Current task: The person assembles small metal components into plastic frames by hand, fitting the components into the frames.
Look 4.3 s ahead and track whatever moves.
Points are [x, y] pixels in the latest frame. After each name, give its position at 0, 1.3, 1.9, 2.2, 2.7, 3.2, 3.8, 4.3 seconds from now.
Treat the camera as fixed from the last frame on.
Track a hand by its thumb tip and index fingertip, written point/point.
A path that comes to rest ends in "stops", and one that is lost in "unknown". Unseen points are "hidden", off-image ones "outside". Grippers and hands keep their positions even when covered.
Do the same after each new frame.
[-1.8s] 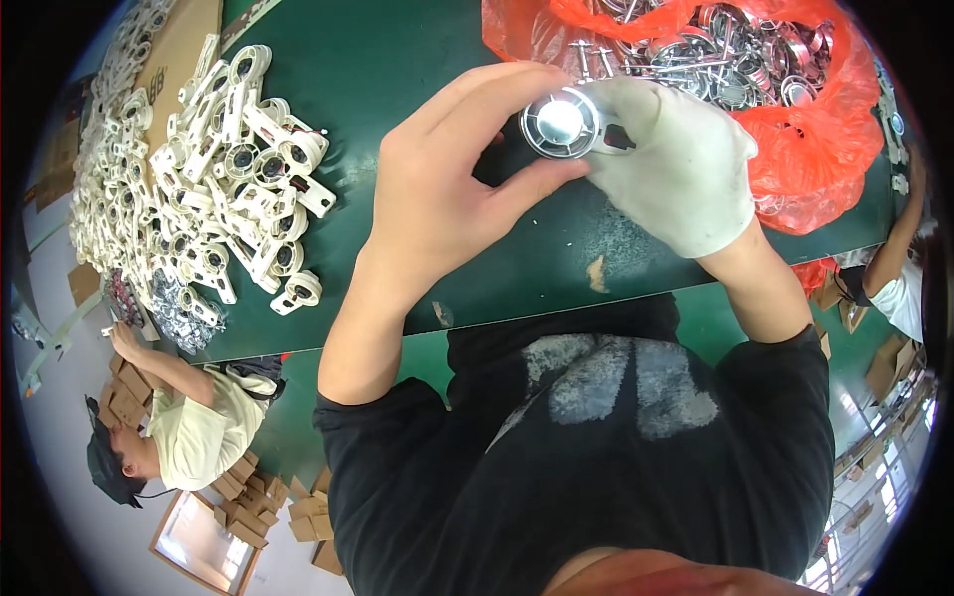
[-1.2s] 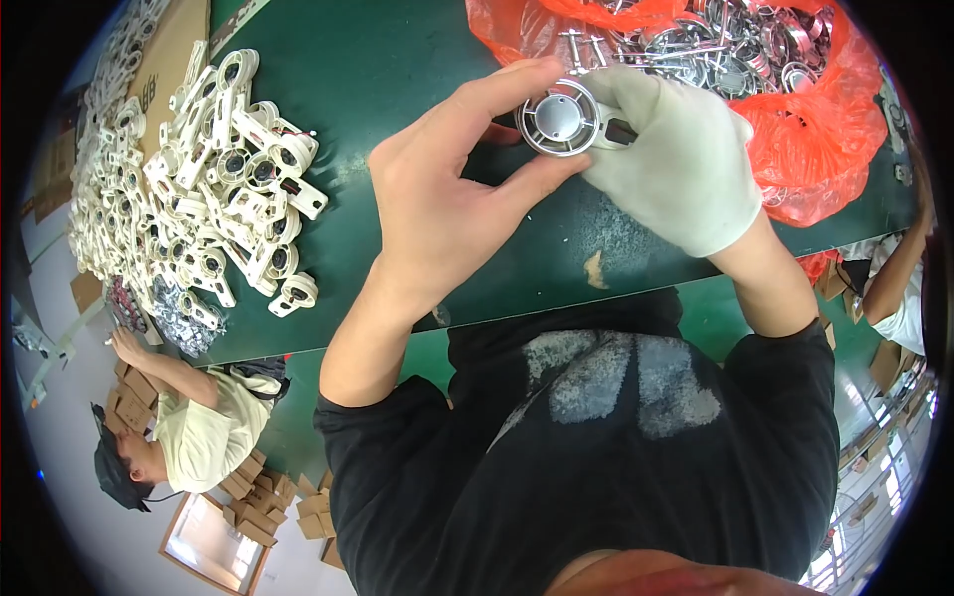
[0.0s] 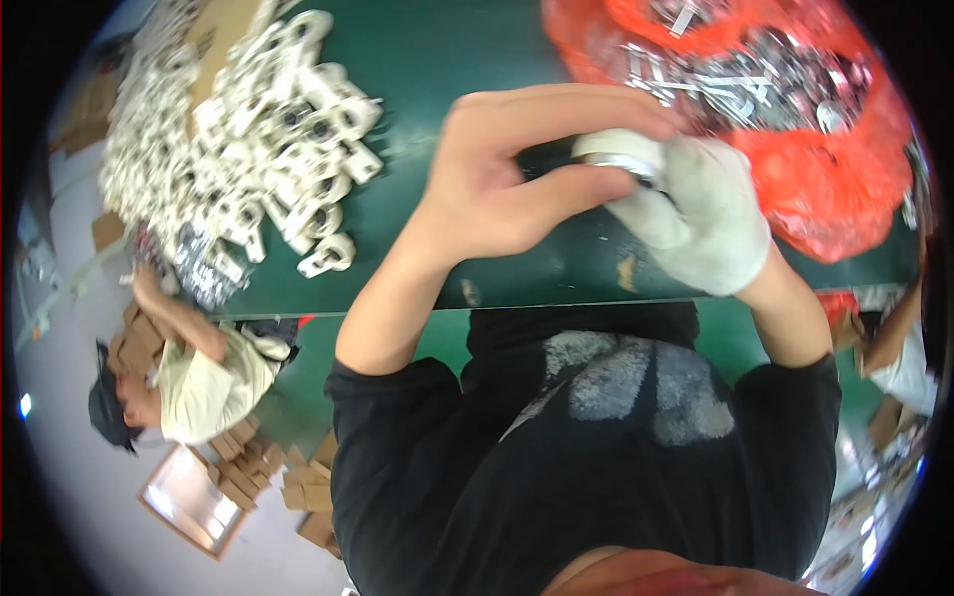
white plastic fan frame: hidden [710, 81] [705, 86] [731, 83] [640, 132] [665, 124] [656, 136] [645, 163]
round chrome grille: hidden hidden hidden hidden hidden outside [534, 17] [622, 124]
red plastic bag of chrome parts: [745, 101] [745, 101] [771, 92] [779, 95] [784, 89] [760, 93] stops
left hand: [621, 183]/[647, 122] [713, 9]/outside [639, 13]/outside outside [710, 14]/outside [653, 23]/outside [557, 50]/outside [633, 178]/[635, 92]
right hand: [596, 190]/[599, 157] [652, 82]/[683, 20] [660, 105]/[677, 26] [680, 93]/[695, 20] [613, 151]/[616, 68] [626, 142]/[644, 66] [631, 158]/[632, 89] [624, 150]/[615, 108]

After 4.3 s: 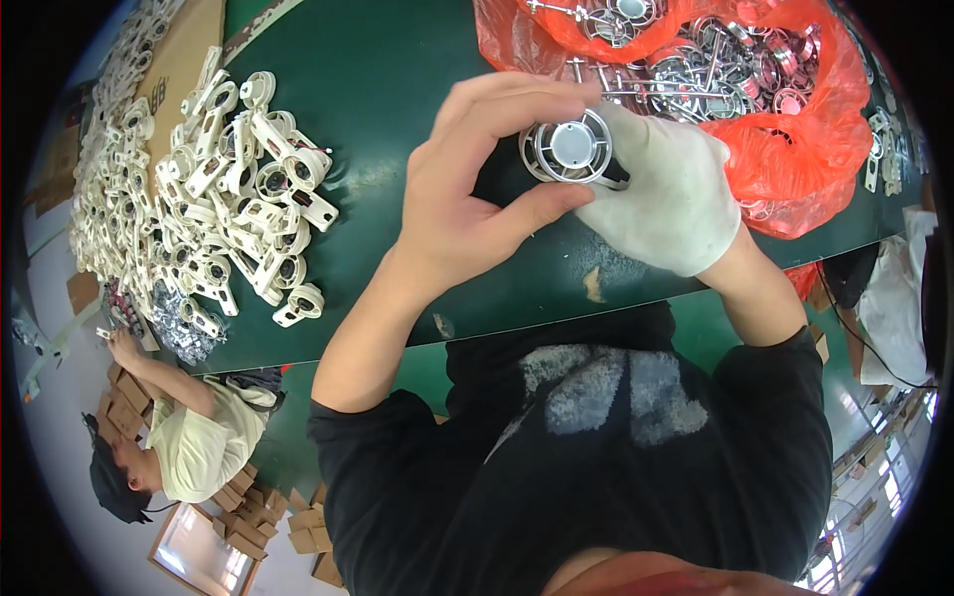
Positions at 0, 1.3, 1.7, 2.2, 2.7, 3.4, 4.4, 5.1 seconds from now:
white plastic fan frame: [599, 176] [605, 200] [564, 172] hidden hidden hidden hidden hidden
round chrome grille: [571, 145] [563, 191] [564, 194] hidden hidden hidden hidden hidden
white plastic fan frame: hidden hidden hidden hidden [222, 130] [828, 77] [593, 137] [578, 146]
round chrome grille: hidden hidden hidden hidden hidden [639, 2] [553, 121] [571, 168]
left hand: [588, 196]/[581, 111] [571, 199]/[569, 129] [592, 229]/[602, 123] outside [230, 121]/[224, 115] [630, 8]/outside [550, 137]/[566, 69] [591, 219]/[617, 115]
right hand: [577, 166]/[564, 125] [572, 231]/[562, 211] [558, 204]/[553, 162] [591, 144]/[586, 74] [574, 173]/[559, 122] [805, 35]/[759, 1] [574, 141]/[578, 100] [548, 196]/[536, 167]

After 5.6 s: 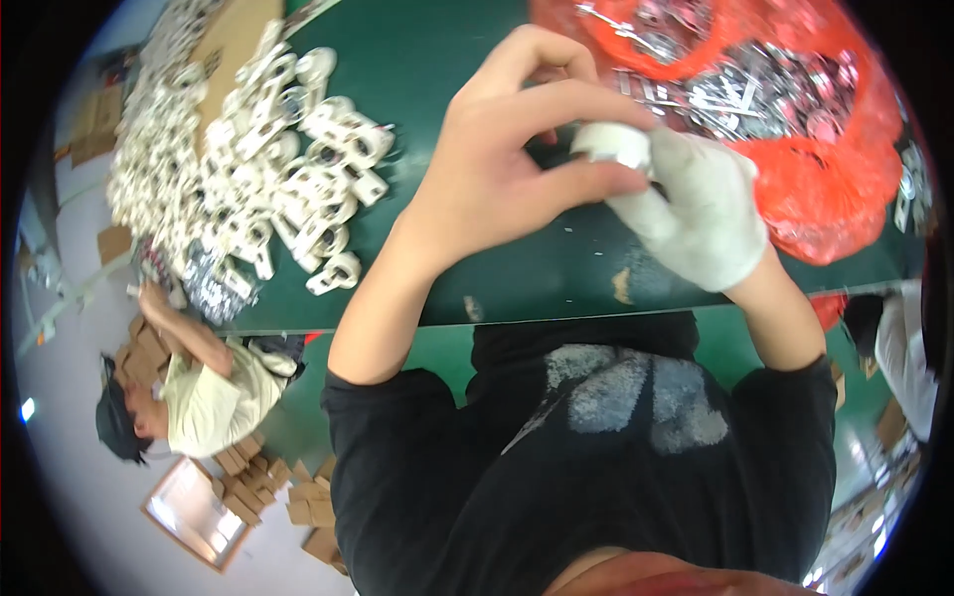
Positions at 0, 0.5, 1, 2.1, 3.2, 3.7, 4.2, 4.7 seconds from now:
white plastic fan frame: hidden hidden outside [670, 112] [654, 164] [613, 157] hidden hidden
round chrome grille: hidden hidden hidden [642, 91] [616, 148] [610, 175] hidden hidden
left hand: [626, 162]/[641, 115] [313, 26]/[302, 12] [455, 9]/outside [661, 145]/[638, 42] [606, 171]/[632, 100] [634, 199]/[647, 129] outside [293, 72]/[273, 53]
right hand: [594, 182]/[612, 145] [601, 175]/[600, 129] [603, 140]/[643, 46] [646, 118]/[656, 66] [620, 181]/[624, 160] [594, 183]/[601, 148] [608, 170]/[604, 124] [595, 183]/[592, 139]

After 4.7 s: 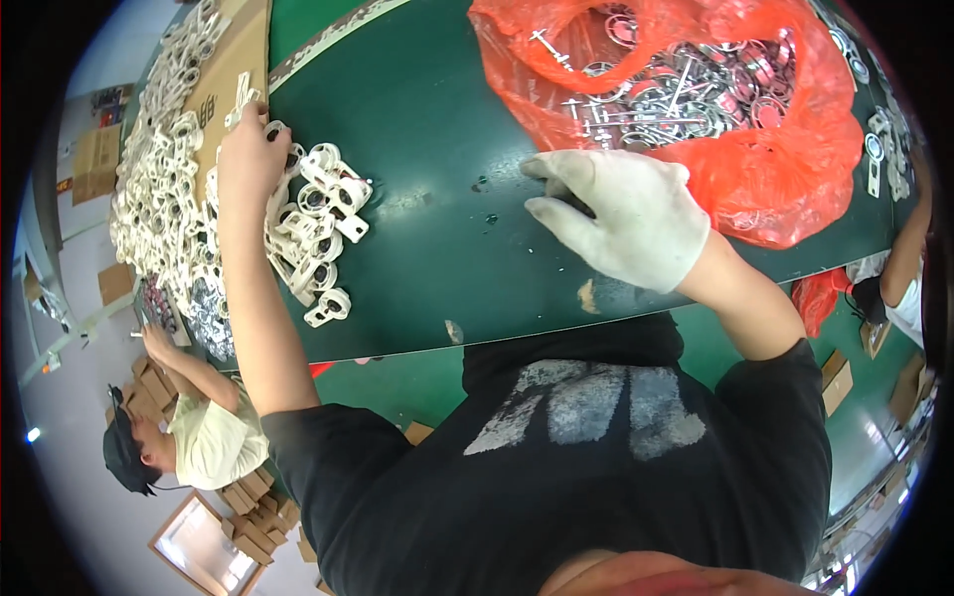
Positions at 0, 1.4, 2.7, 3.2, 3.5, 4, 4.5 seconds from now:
white plastic fan frame: hidden [683, 60] [587, 200] [590, 206] [589, 205] [586, 201] [543, 181]
round chrome grille: hidden [604, 76] [546, 191] [550, 195] [548, 193] stops
left hand: [280, 125]/[261, 107] [606, 92]/[606, 58] [560, 226]/[560, 151] [557, 243]/[566, 153] [551, 237]/[570, 159] [560, 240]/[588, 164] [569, 243]/[575, 149]
right hand: [544, 206]/[540, 166] [646, 86]/[645, 61] [563, 205]/[561, 184] [569, 217]/[559, 202] [574, 219]/[566, 209] [565, 224]/[553, 218] [535, 223]/[529, 198]

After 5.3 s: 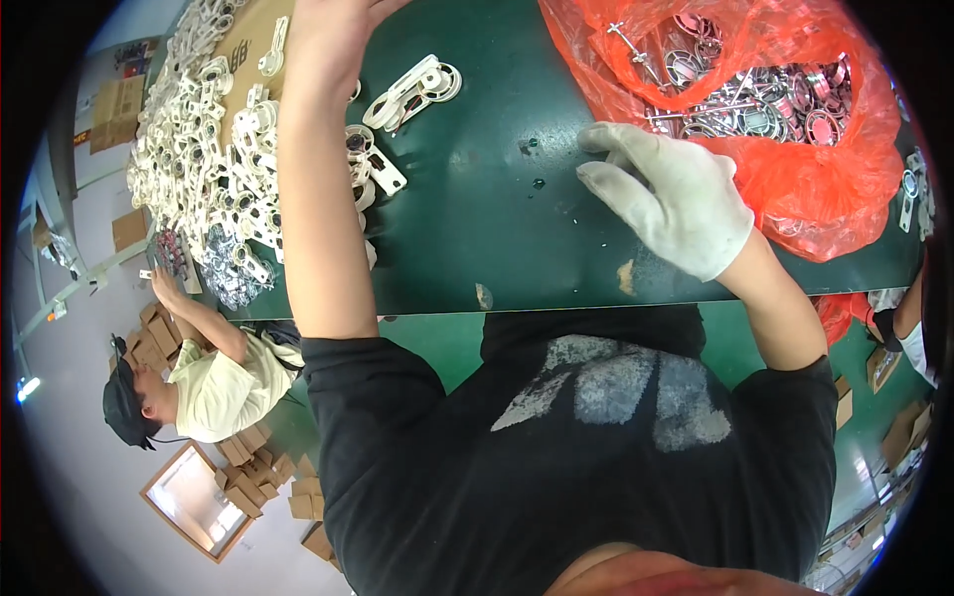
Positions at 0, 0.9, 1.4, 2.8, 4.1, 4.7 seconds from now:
white plastic fan frame: [400, 91] [824, 64] [800, 74] [671, 83] [663, 130] [668, 142]
round chrome grille: hidden hidden [654, 81] [592, 50] [618, 92] [627, 108]
left hand: outside [658, 10]/outside [637, 83]/[661, 63] [584, 43]/[591, 40] [636, 138]/[632, 74] [615, 141]/[622, 70]
right hand: [589, 171]/[596, 138] [773, 36]/[766, 21] [754, 51]/[759, 30] [668, 111]/[678, 77] [632, 154]/[636, 97] [635, 166]/[634, 109]

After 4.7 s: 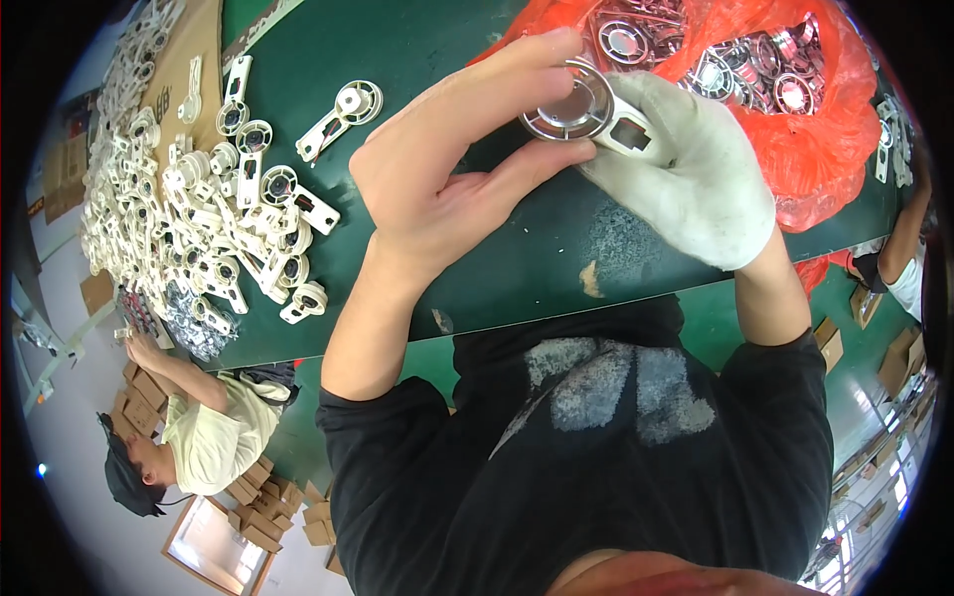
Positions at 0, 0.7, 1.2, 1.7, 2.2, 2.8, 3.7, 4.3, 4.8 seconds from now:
white plastic fan frame: [619, 127] [598, 151] [468, 142] hidden hidden hidden hidden hidden hidden
round chrome grille: [566, 101] [589, 174] [418, 108] hidden hidden hidden hidden hidden hidden
white plastic fan frame: [344, 115] [344, 115] [353, 112] [362, 109] [823, 53] [619, 82] [562, 155] [560, 161] [553, 149]
round chrome grille: hidden hidden hidden hidden [620, 41] [536, 92] [567, 180] [554, 178] [545, 164]
left hand: [557, 139]/[555, 59] [623, 190]/[628, 111] [430, 65]/[437, 82] [392, 109]/[364, 70] [616, 19]/[628, 7] [542, 123]/[549, 31] [593, 236]/[569, 91] [585, 195]/[585, 138] [584, 173]/[587, 133]
right hand: [584, 163]/[576, 98] [570, 183]/[565, 132] [544, 189]/[556, 152] [548, 176]/[547, 145] [738, 13]/[714, 0] [597, 99]/[603, 69] [541, 200]/[541, 166] [554, 186]/[557, 145] [551, 185]/[560, 172]

